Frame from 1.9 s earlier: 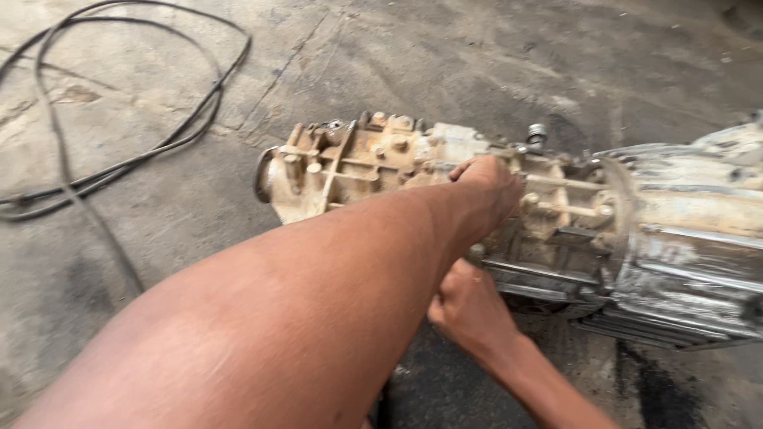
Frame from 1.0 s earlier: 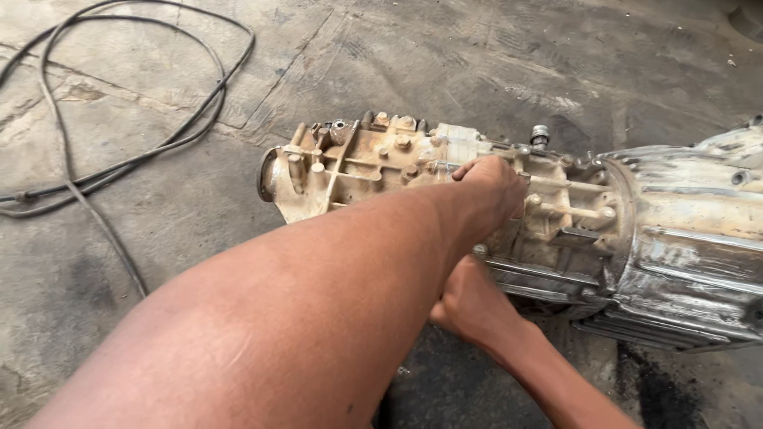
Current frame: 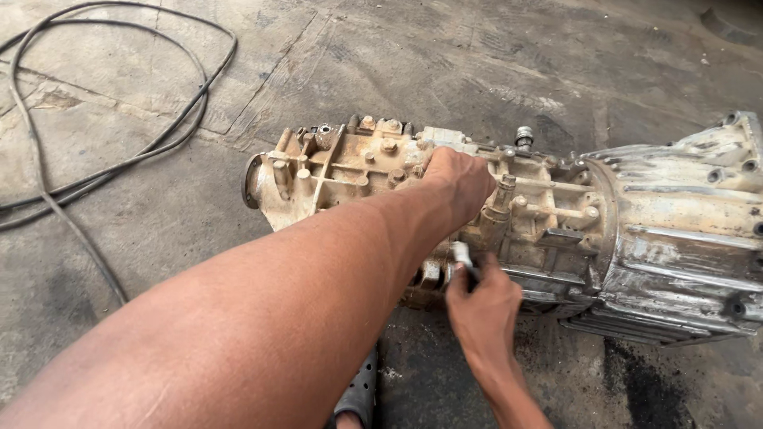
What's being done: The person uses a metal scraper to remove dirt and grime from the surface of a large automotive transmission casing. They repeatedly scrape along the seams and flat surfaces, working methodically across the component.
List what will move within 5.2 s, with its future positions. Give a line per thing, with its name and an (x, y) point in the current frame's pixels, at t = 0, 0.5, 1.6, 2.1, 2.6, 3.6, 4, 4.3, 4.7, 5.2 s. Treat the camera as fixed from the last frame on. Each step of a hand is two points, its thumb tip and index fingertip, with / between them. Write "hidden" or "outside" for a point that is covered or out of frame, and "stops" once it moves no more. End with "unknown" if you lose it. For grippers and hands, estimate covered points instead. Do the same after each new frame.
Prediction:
flat metal scraper blade: (465, 261) (458, 265) (465, 291) (474, 289) (481, 269) (472, 277) (501, 278) (503, 283) (503, 288) (521, 281)
left hand: (460, 205)/(466, 194) (461, 207)/(467, 193) (462, 209)/(464, 200) (463, 207)/(462, 200) (457, 211)/(451, 206) (469, 204)/(468, 202) (445, 200)/(440, 194) (447, 198)/(438, 205) (511, 258)/(504, 263) (456, 210)/(444, 209)
right hand: (461, 263)/(471, 253) (461, 273)/(462, 268) (464, 284)/(473, 298) (466, 281)/(476, 295) (482, 271)/(482, 271) (461, 268)/(468, 279) (497, 272)/(495, 270) (495, 269)/(488, 309) (537, 279)/(503, 302) (522, 289)/(516, 285)

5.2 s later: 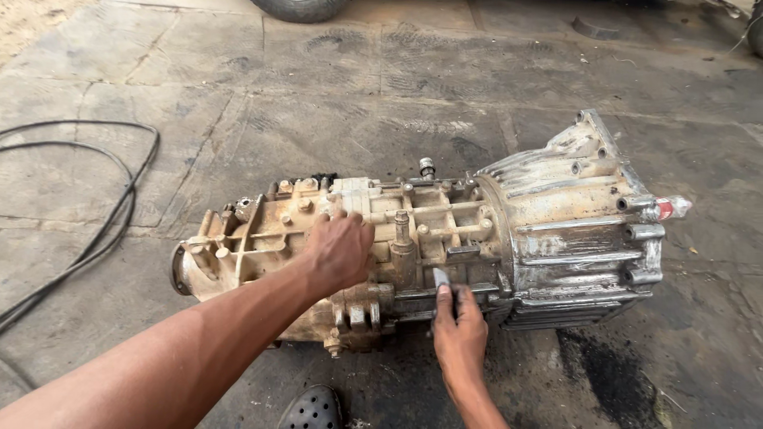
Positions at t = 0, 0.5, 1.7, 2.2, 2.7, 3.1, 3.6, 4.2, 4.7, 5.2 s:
flat metal scraper blade: (444, 286) (487, 265) (491, 240) (486, 249) (450, 245) (463, 265) (464, 265) (470, 236) (452, 268) (445, 265)
left hand: (369, 239)/(360, 241) (362, 244)/(354, 262) (350, 252)/(349, 259) (360, 239)/(356, 251) (360, 237)/(356, 250) (355, 237)/(350, 250) (359, 241)/(353, 248) (358, 243)/(357, 253) (357, 239)/(352, 251) (356, 238)/(350, 247)
right hand: (444, 294)/(441, 291) (489, 265)/(495, 262) (471, 245)/(476, 244) (480, 259)/(486, 257) (446, 262)/(453, 257) (458, 269)/(469, 265) (461, 267)/(464, 268) (466, 236)/(465, 233) (452, 270)/(472, 265) (452, 266)/(452, 265)

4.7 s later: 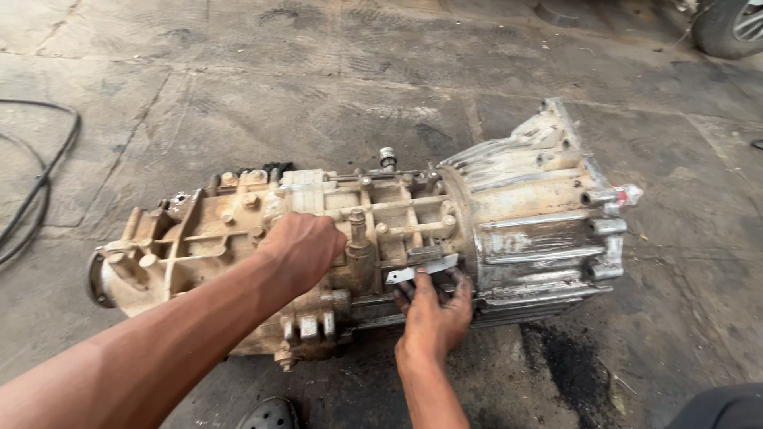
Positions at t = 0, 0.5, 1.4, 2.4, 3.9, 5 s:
flat metal scraper blade: (422, 269) (415, 265) (434, 271) (481, 227) (449, 286) (448, 280)
left hand: (318, 239)/(313, 251) (318, 238)/(310, 247) (326, 245)/(321, 254) (340, 254)/(324, 257) (327, 257)/(329, 251) (332, 253)/(328, 253)
right hand: (422, 272)/(442, 266) (422, 266)/(422, 264) (436, 274)/(436, 277) (483, 219)/(487, 219) (447, 292)/(456, 277) (439, 289)/(439, 277)

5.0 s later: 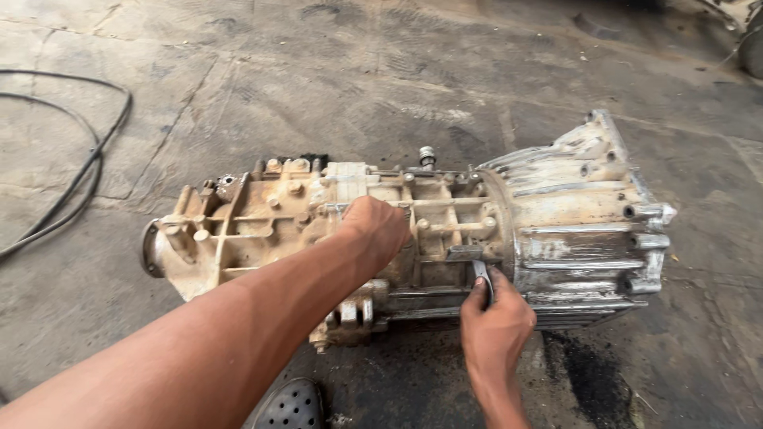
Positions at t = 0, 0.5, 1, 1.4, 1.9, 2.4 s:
flat metal scraper blade: (483, 279) (501, 280) (498, 278) (490, 259) (497, 261) (490, 268)
right hand: (474, 287)/(474, 275) (503, 285)/(511, 274) (483, 282)/(480, 275) (488, 266)/(489, 274) (487, 268)/(490, 257) (492, 273)/(494, 276)

